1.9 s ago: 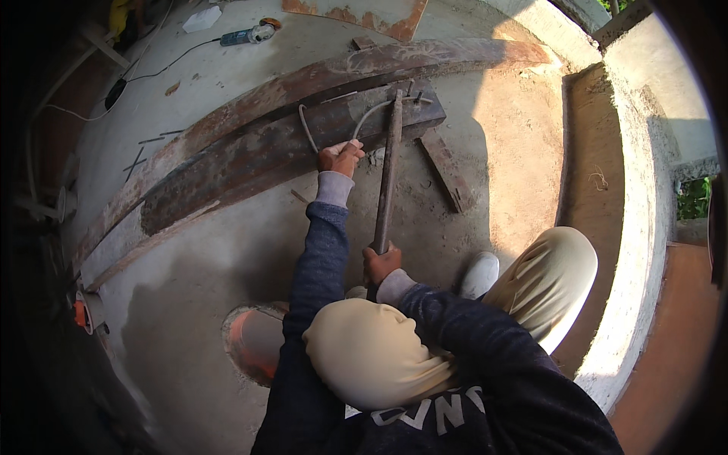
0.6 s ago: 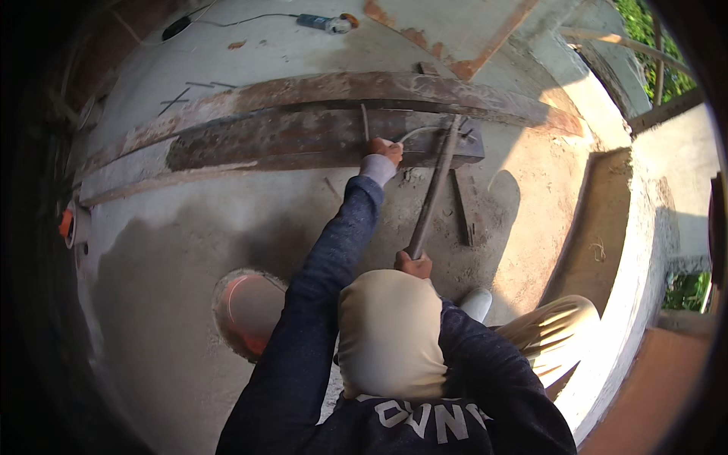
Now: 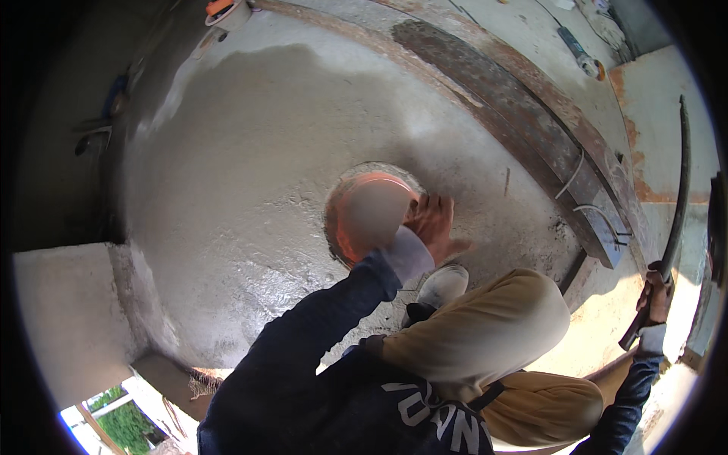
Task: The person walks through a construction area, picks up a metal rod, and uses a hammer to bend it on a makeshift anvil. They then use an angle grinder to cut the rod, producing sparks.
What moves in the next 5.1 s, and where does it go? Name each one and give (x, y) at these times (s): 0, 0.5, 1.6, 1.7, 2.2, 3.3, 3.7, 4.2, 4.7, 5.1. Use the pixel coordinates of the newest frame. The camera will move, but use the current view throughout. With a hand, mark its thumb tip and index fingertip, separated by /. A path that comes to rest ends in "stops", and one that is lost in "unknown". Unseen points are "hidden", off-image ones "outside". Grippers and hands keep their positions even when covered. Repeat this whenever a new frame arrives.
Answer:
long steel pipe bending tool: (679, 222) (592, 155) (567, 176) (567, 173) (608, 242) (575, 307) (568, 272) (576, 293) (572, 276) (572, 266)
bent steel rebar rod: (598, 213) (598, 213) (598, 213) (598, 213) (598, 213) (599, 228) (597, 209) (601, 216) stops
orange plastic bucket: (373, 216) (383, 224) (284, 233) (284, 233) hidden hidden hidden hidden hidden hidden
left hand: (468, 241)/(448, 207) (362, 237)/(355, 253) (237, 123)/(227, 125) (414, 68)/(401, 68) (553, 234)/(537, 211) (561, 235)/(556, 247) (564, 222)/(554, 236) stops
right hand: (650, 275)/(649, 269) (570, 236)/(570, 228) (552, 249)/(553, 245) (548, 250)/(547, 246) (576, 304)/(577, 300) (509, 331)/(509, 335) (526, 310)/(518, 318) (545, 324)/(535, 335) (541, 291)/(527, 303) (538, 275)/(526, 284)

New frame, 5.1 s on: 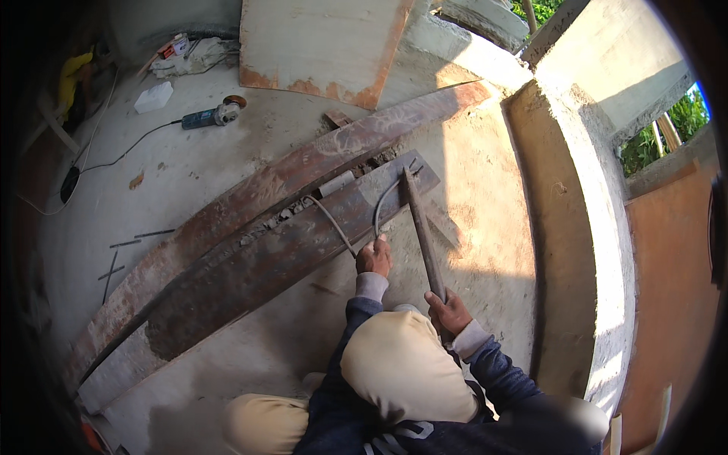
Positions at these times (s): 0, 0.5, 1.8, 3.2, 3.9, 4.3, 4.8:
long steel pipe bending tool: (425, 245) (419, 253) (445, 255) (412, 260) (462, 244) (453, 240) (452, 240)
bent steel rebar rod: (386, 193) (384, 195) (386, 196) (384, 193) (405, 174) stops
left hand: (381, 236)/(387, 253) (381, 233)/(387, 252) (383, 228)/(390, 234) (374, 231)/(379, 239) (392, 202)/(388, 208) (390, 214)/(385, 217) (386, 213)/(385, 218)
right hand: (427, 293)/(430, 299) (423, 326)/(426, 340) (467, 325)/(474, 327) (405, 336)/(411, 338) (481, 319)/(488, 321) (481, 308)/(487, 308) (493, 299)/(496, 300)

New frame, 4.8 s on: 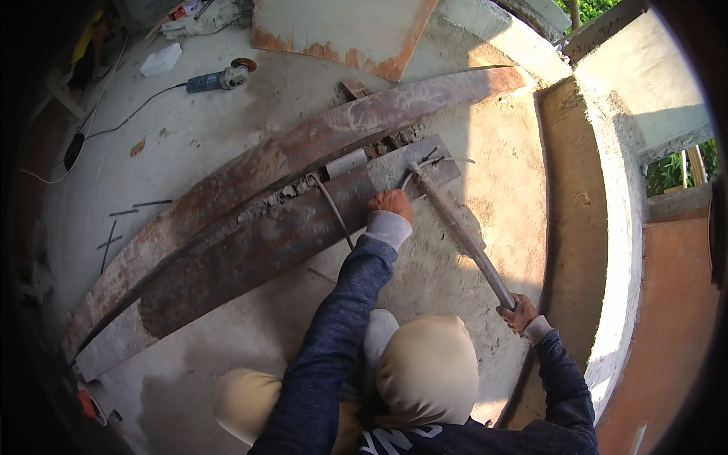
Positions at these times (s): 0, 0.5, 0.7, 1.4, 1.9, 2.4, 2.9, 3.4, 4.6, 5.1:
long steel pipe bending tool: (466, 239) (453, 254) (445, 260) (410, 260) (428, 254) (445, 254) (426, 270) (330, 263) (460, 256) (443, 259)
bent steel rebar rod: (430, 163) (431, 165) (429, 166) (429, 166) (421, 169) (425, 166) (428, 166) (428, 166) (403, 182) (410, 166)
left hand: (398, 202)/(397, 206) (401, 196)/(393, 208) (432, 224)/(408, 240) (416, 240)/(402, 253) (390, 188)/(382, 183) (391, 189)/(384, 186) (380, 168)/(376, 164) (263, 142)/(259, 144) (367, 217)/(358, 214) (379, 192)/(374, 186)
right hand: (498, 311)/(501, 311) (464, 334)/(472, 337) (448, 340)/(455, 341) (389, 339)/(395, 343) (420, 336)/(427, 336) (469, 334)/(477, 334) (432, 351)/(442, 353) (349, 350)/(353, 346) (431, 345)/(437, 348) (427, 348)/(432, 346)

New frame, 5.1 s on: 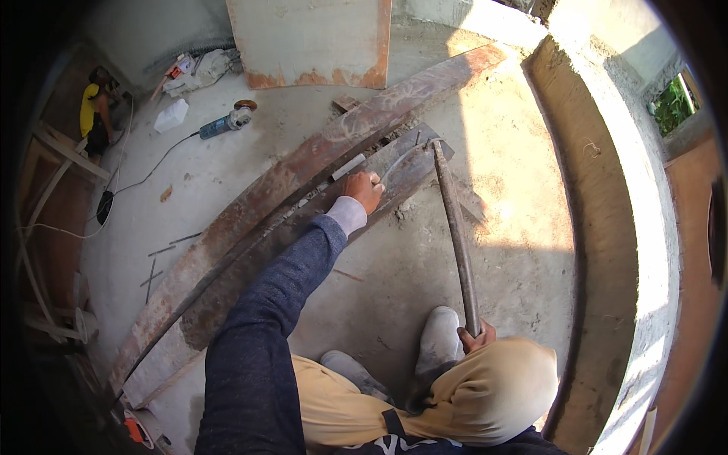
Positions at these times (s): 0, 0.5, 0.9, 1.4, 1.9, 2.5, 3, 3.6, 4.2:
long steel pipe bending tool: (458, 239) (440, 241) (451, 239) (451, 236) (419, 252) (405, 261) (387, 261) (396, 257) (426, 232)
left hand: (382, 187)/(377, 183) (377, 188)/(373, 188) (382, 189)/(375, 190) (380, 188)/(371, 186) (386, 198)/(369, 208) (421, 289)/(412, 288) (399, 288)/(390, 287) (396, 266)/(382, 272) (371, 179)/(365, 176)
right hand: (459, 330)/(464, 329) (465, 323)/(471, 319) (475, 317)/(482, 316) (485, 305)/(493, 307) (429, 324)/(435, 327) (398, 329)/(406, 334) (369, 328)/(375, 335) (384, 332)/(389, 332) (425, 322)/(431, 327)

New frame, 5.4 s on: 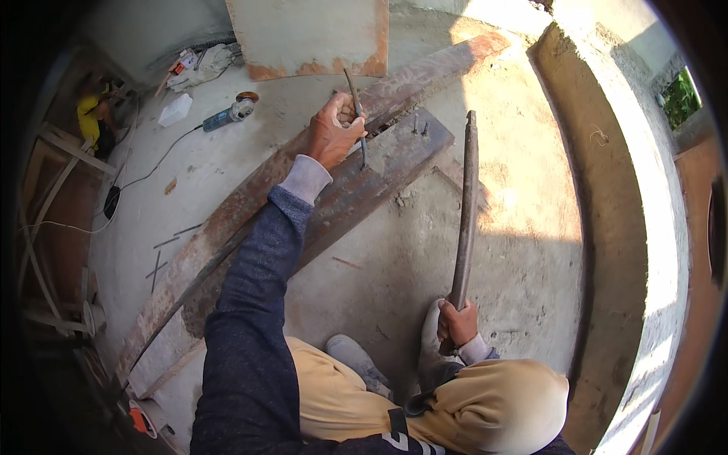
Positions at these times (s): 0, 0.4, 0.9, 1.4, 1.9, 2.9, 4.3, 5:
long steel pipe bending tool: (468, 225) (456, 228) (454, 232) (460, 227) (459, 229) (458, 225) (397, 233) (449, 226)
bent steel rebar rod: (359, 117) (365, 140) (353, 163) (385, 154) (389, 159) (389, 160) (380, 154) (394, 147)
left hand: (363, 118)/(359, 108) (362, 145)/(364, 138) (328, 172)/(333, 174) (358, 177)/(360, 169) (370, 187)/(369, 177) (370, 185)/(364, 182) (349, 178)/(344, 177) (385, 153)/(379, 149)
right hand: (441, 301)/(449, 310) (436, 303)/(444, 310) (433, 303)/(439, 307) (444, 309)/(447, 314) (442, 309)/(446, 314) (480, 284)/(485, 294) (373, 311)/(383, 314) (433, 309)/(441, 312)

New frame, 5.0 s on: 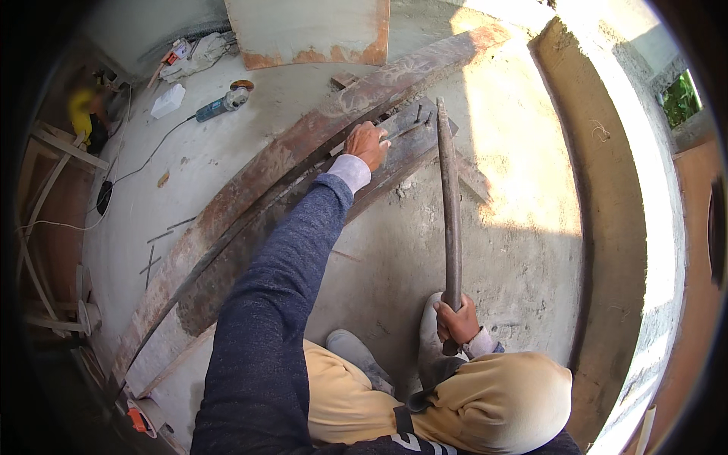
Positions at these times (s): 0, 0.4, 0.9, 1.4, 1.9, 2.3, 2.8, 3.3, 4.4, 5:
long steel pipe bending tool: (452, 218) (476, 219) (457, 221) (455, 225) (457, 223) (461, 224) (456, 221) (459, 216) (416, 231) (404, 225)
bent steel rebar rod: (395, 136) (348, 165) (363, 143) (373, 141) (379, 133) (387, 143) (388, 147) (389, 147) (379, 148) (375, 142)
left hand: (385, 143)/(379, 139) (370, 141)/(359, 134) (325, 137)/(328, 137) (340, 154)/(343, 154) (340, 140)/(341, 136) (364, 165)/(357, 158) (365, 175)/(357, 169) (368, 178)/(359, 172) (351, 172)/(345, 168) (344, 164)/(338, 161)
right hand: (436, 304)/(444, 307) (448, 299)/(456, 303) (439, 297)/(444, 300) (436, 297)/(444, 301) (451, 310)/(460, 311) (454, 311)/(460, 312) (467, 307)/(474, 306) (481, 287)/(488, 288) (401, 302)/(411, 303) (381, 301)/(389, 298)

